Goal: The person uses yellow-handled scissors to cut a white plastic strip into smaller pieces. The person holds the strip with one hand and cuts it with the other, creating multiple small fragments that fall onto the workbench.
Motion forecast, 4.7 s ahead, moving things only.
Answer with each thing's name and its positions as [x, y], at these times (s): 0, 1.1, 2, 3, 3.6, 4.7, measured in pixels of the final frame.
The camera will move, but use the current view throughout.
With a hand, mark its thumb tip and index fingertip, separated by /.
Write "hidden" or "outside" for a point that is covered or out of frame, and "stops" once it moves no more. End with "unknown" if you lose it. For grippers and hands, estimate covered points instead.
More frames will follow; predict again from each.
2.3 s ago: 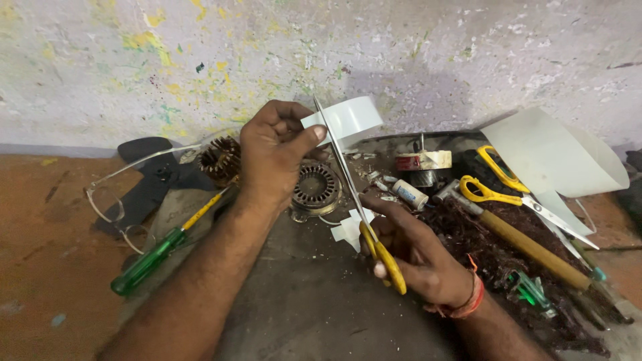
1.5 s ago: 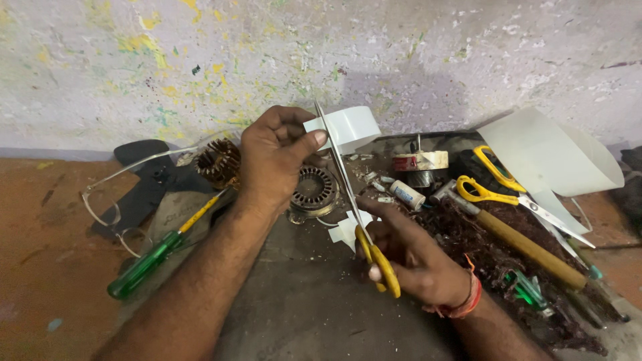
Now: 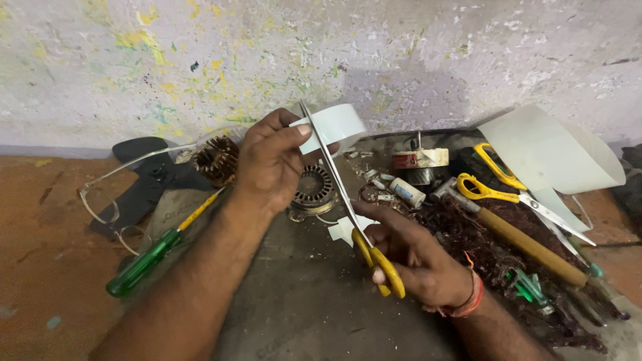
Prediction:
large yellow-handled scissors: [354, 219] [394, 197] [360, 211] [360, 213] [359, 212] [404, 186]
white plastic strip: [335, 124] [378, 157] [356, 121] [359, 125] [348, 126] [367, 160]
left hand: [303, 128]/[302, 127] [345, 172]/[348, 163] [321, 133]/[314, 117] [323, 135]/[316, 121] [319, 132]/[313, 120] [338, 213]/[354, 202]
right hand: [372, 275]/[358, 208] [405, 252]/[390, 179] [376, 269]/[362, 198] [372, 273]/[360, 199] [374, 269]/[361, 200] [408, 239]/[403, 169]

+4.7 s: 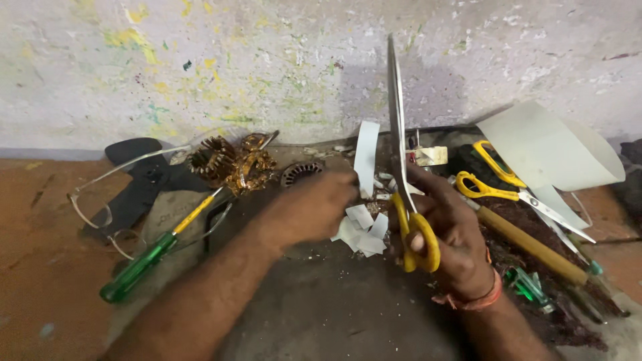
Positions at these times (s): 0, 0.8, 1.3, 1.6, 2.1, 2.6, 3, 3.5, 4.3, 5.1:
large yellow-handled scissors: [404, 186] [362, 210] [358, 212] [357, 212] [356, 212] [356, 214] [355, 212] [354, 217] [419, 183] [358, 212]
white plastic strip: [366, 158] [340, 103] [353, 120] [354, 119] [350, 120] [353, 122] [336, 122] [348, 121] [356, 162] [339, 107]
left hand: [337, 212]/[353, 201] [307, 121]/[301, 102] [321, 131]/[315, 116] [321, 131]/[316, 116] [320, 131]/[316, 117] [322, 133]/[316, 119] [318, 131]/[314, 119] [307, 129]/[303, 125] [350, 222]/[362, 208] [306, 121]/[300, 105]
right hand: [408, 239]/[403, 168] [377, 277]/[360, 196] [369, 276]/[360, 199] [368, 274]/[360, 199] [366, 273]/[359, 198] [366, 275]/[358, 200] [367, 272]/[359, 201] [373, 279]/[357, 207] [426, 233]/[419, 165] [377, 273]/[360, 197]

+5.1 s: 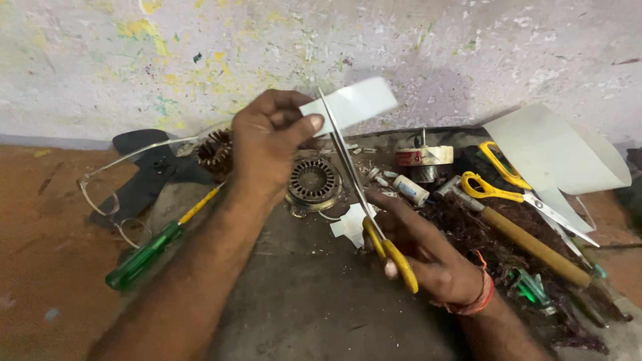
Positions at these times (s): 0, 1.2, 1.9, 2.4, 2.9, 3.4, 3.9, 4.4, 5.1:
large yellow-handled scissors: [366, 211] [364, 210] [365, 210] [364, 216] [366, 217] [453, 174] [501, 184] stops
white plastic strip: [351, 104] [356, 114] [354, 112] [368, 111] [366, 113] [321, 126] [343, 152] [351, 175] [374, 170]
small white plastic piece: hidden hidden hidden hidden hidden hidden hidden [355, 198] [333, 211]
left hand: [317, 117]/[311, 101] [326, 124]/[319, 113] [323, 123]/[317, 115] [316, 127]/[313, 123] [314, 127]/[310, 122] [313, 136]/[307, 134] [349, 200]/[343, 191] [352, 198]/[357, 190] [330, 202]/[342, 195]
right hand: [384, 272]/[369, 195] [375, 272]/[364, 197] [379, 274]/[368, 201] [381, 280]/[367, 206] [385, 275]/[367, 208] [453, 210]/[451, 160] [502, 200]/[512, 196] [412, 233]/[404, 200] [401, 196]/[395, 181]

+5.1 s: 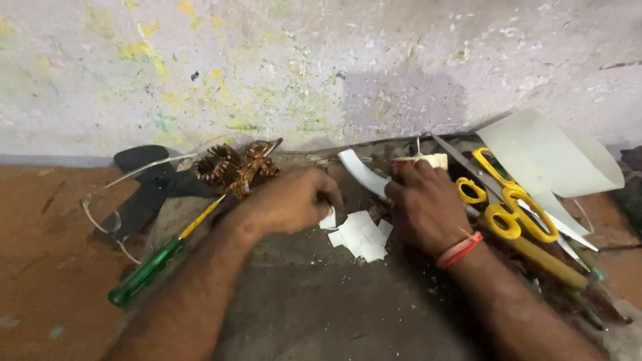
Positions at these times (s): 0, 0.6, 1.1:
small white plastic piece: [328, 219] [325, 192] [330, 212]
pile of white plastic pieces: [361, 236] [359, 215] [358, 206]
left hand: [324, 211]/[337, 203] [324, 182]/[334, 174] [328, 198]/[337, 193]
right hand: [395, 203]/[387, 188] [370, 244]/[354, 230] [361, 237]/[358, 229]

